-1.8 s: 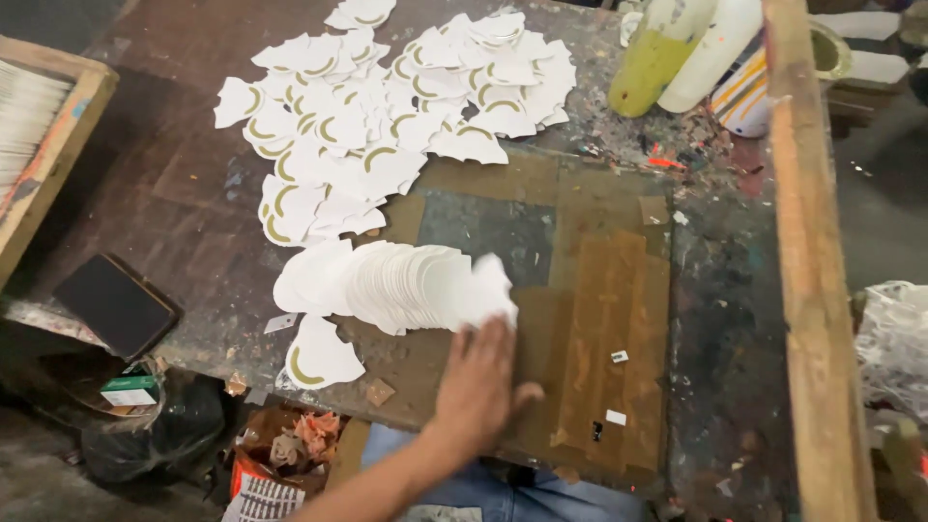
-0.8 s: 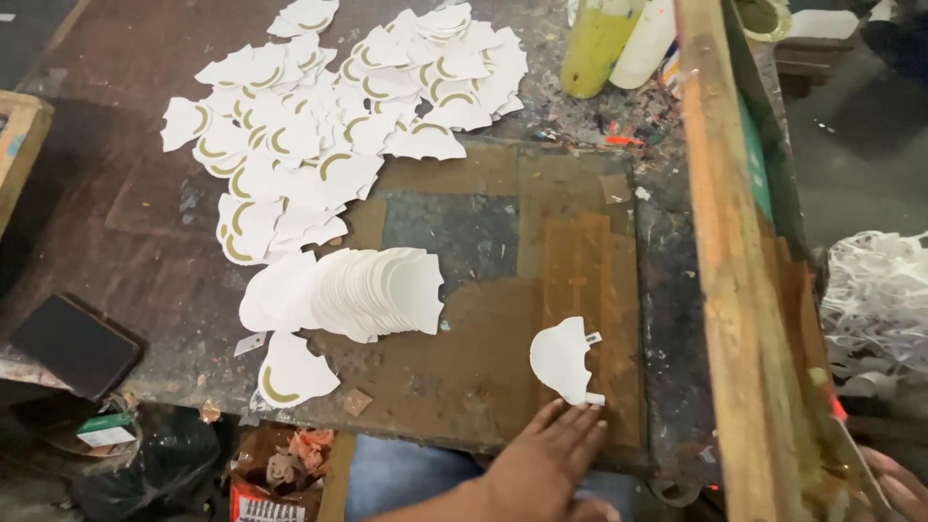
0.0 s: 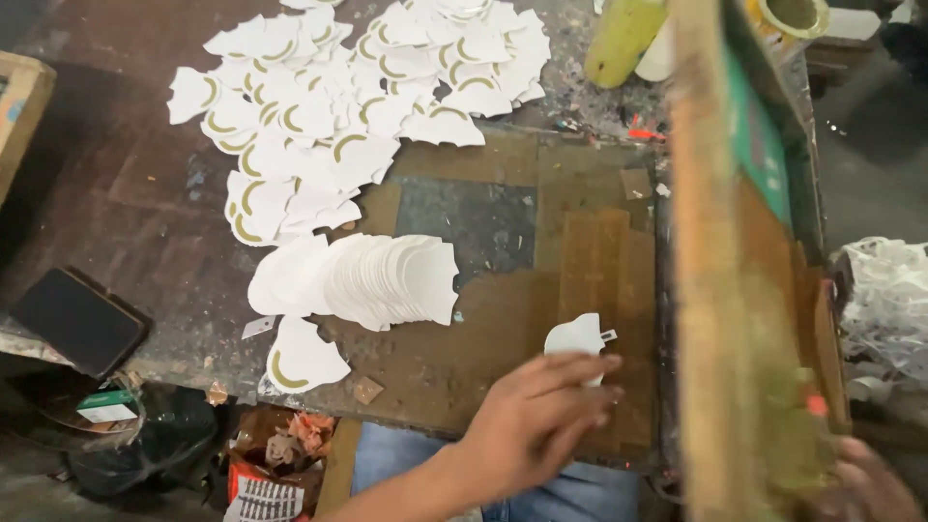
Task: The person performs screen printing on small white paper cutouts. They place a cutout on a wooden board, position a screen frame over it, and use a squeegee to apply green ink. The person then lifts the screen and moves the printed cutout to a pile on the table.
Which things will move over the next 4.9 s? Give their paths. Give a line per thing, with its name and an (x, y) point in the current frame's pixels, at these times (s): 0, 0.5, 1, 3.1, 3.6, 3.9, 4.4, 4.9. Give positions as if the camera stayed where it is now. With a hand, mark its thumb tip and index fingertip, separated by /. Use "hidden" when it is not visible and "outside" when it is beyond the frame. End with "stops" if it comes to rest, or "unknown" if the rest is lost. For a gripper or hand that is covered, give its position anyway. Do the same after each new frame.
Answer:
wooden screen printing frame: (740, 261) (713, 269) (667, 283) hidden hidden hidden (732, 254) (646, 299)
small red and white squeegee: (824, 432) (737, 424) (633, 414) hidden hidden hidden (794, 426) (562, 422)
white paper cutout: hidden hidden hidden (452, 286) (548, 338) (559, 342) (567, 359) hidden
left hand: (582, 412)/(602, 390) (573, 446)/(595, 398) (508, 386)/(502, 335) (438, 291)/(392, 247) (592, 447)/(569, 373) (615, 438)/(591, 353) (585, 468)/(573, 370) (494, 407)/(461, 355)

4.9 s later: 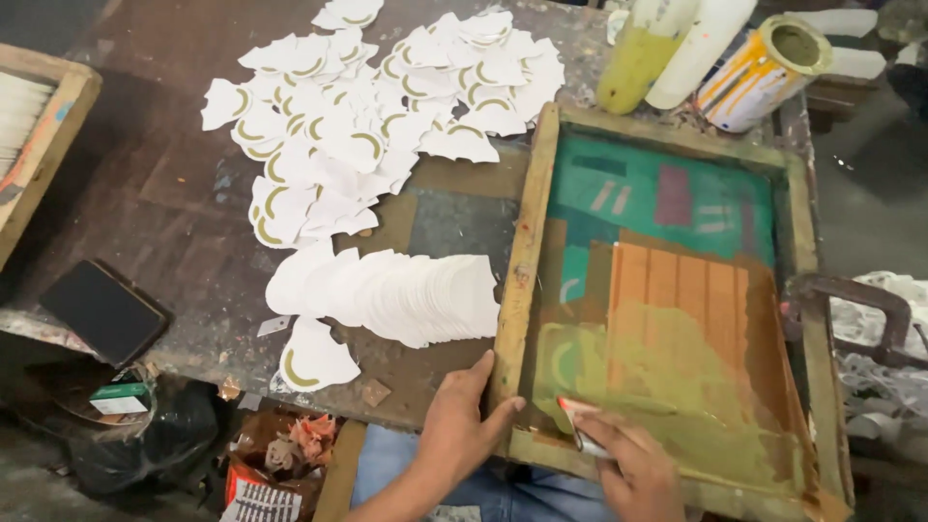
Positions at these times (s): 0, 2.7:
wooden screen printing frame: (670, 307) (777, 278)
small red and white squeegee: (581, 423) (879, 472)
white paper cutout: (473, 296) (585, 365)
left hand: (517, 404)/(485, 353) (629, 517)/(620, 418)
right hand: (609, 456)/(583, 416) (860, 513)/(858, 481)

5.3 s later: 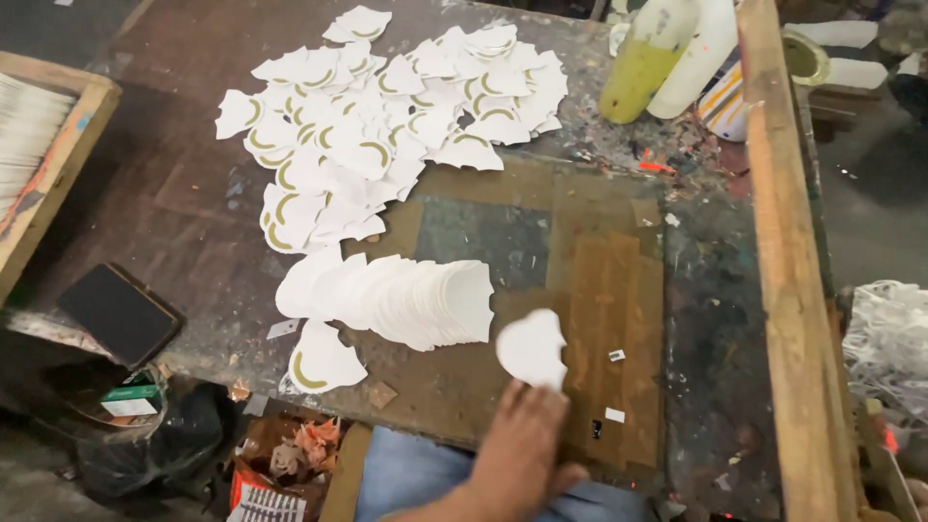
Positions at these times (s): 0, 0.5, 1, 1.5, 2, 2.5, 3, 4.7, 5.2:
wooden screen printing frame: hidden hidden hidden (780, 290) (769, 300) (717, 294) (670, 318) hidden hidden
small red and white squeegee: hidden hidden hidden (870, 480) (868, 507) (696, 438) (578, 394) hidden hidden
white paper cutout: (532, 348) (572, 349) (509, 291) (563, 356) (577, 373) (573, 378) hidden hidden hidden
white paper cutout: hidden hidden (514, 285) (502, 309) (502, 309) (502, 309) (502, 309) (504, 311) (566, 353)
left hand: (577, 467)/(550, 391) (623, 441)/(604, 361) (538, 326)/(532, 297) (591, 438)/(582, 375) (633, 496)/(614, 400) (563, 426)/(556, 348) (511, 410)/(485, 361) (560, 401)/(523, 336) (618, 442)/(595, 360)

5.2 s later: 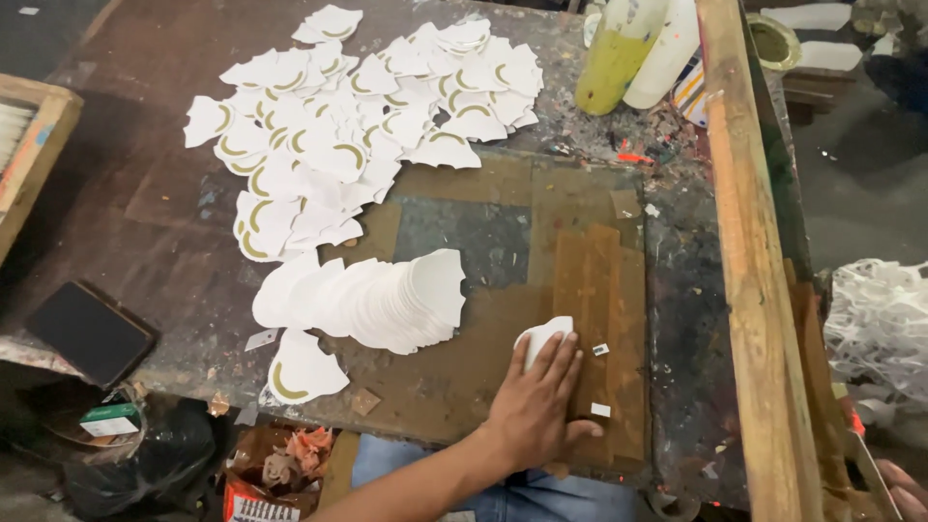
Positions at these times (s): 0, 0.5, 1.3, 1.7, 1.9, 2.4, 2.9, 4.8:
wooden screen printing frame: hidden (737, 279) (743, 282) (747, 284) (733, 280) (632, 295) (627, 298) hidden
small red and white squeegee: hidden (841, 461) (851, 460) (857, 460) (820, 444) (570, 435) (542, 427) hidden
white paper cutout: (545, 345) (557, 364) (560, 356) (562, 362) (559, 364) hidden hidden hidden
left hand: (600, 428)/(574, 350) (601, 515)/(590, 422) (590, 464)/(577, 388) (594, 494)/(588, 405) (570, 455)/(561, 375) (489, 389)/(454, 346) (485, 404)/(459, 355) (512, 386)/(478, 322)

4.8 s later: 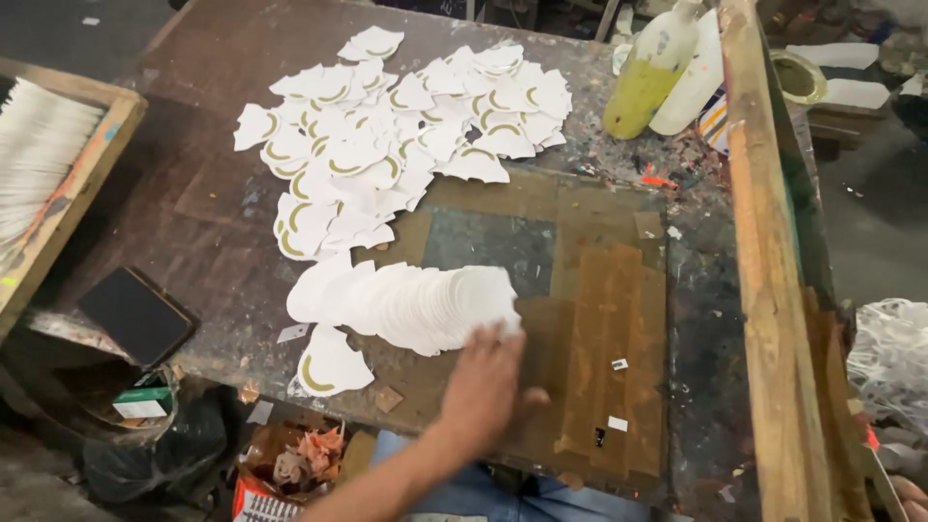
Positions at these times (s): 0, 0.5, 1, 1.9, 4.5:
wooden screen printing frame: hidden hidden (767, 305) (671, 323) (752, 300)
small red and white squeegee: hidden hidden (873, 496) (579, 379) (845, 483)
white paper cutout: (490, 302) (559, 366) (589, 386) hidden hidden
left hand: (546, 393)/(514, 330) (612, 453)/(590, 375) outside/(622, 439) (517, 415)/(491, 365) outside/(608, 428)

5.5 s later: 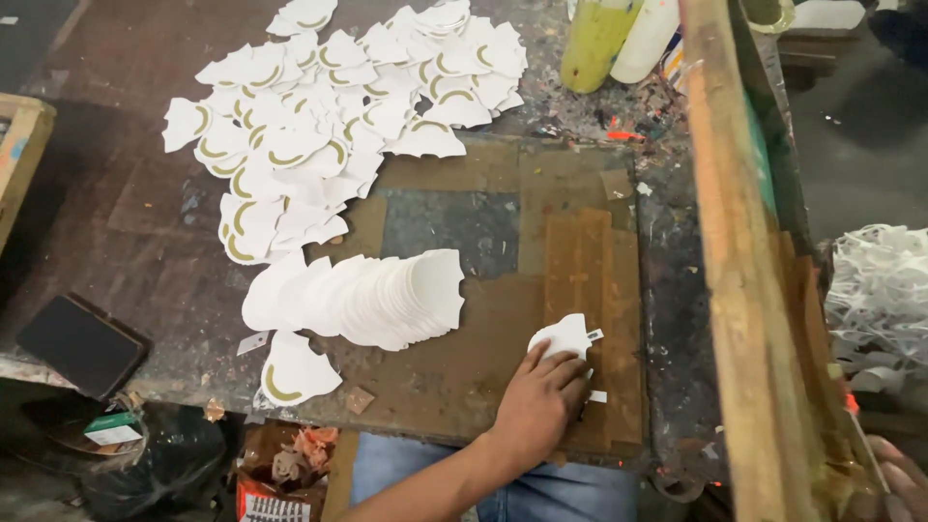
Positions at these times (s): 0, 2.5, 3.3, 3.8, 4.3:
wooden screen printing frame: (751, 261) hidden hidden (695, 251) (634, 287)
small red and white squeegee: (864, 435) hidden hidden (719, 405) (555, 409)
white paper cutout: (561, 341) (382, 141) hidden hidden hidden
white paper cutout: (438, 287) (438, 287) (554, 334) (545, 357) hidden
left hand: (576, 408)/(586, 380) (457, 295)/(424, 258) (619, 430)/(589, 343) (551, 431)/(541, 351) (492, 402)/(456, 350)

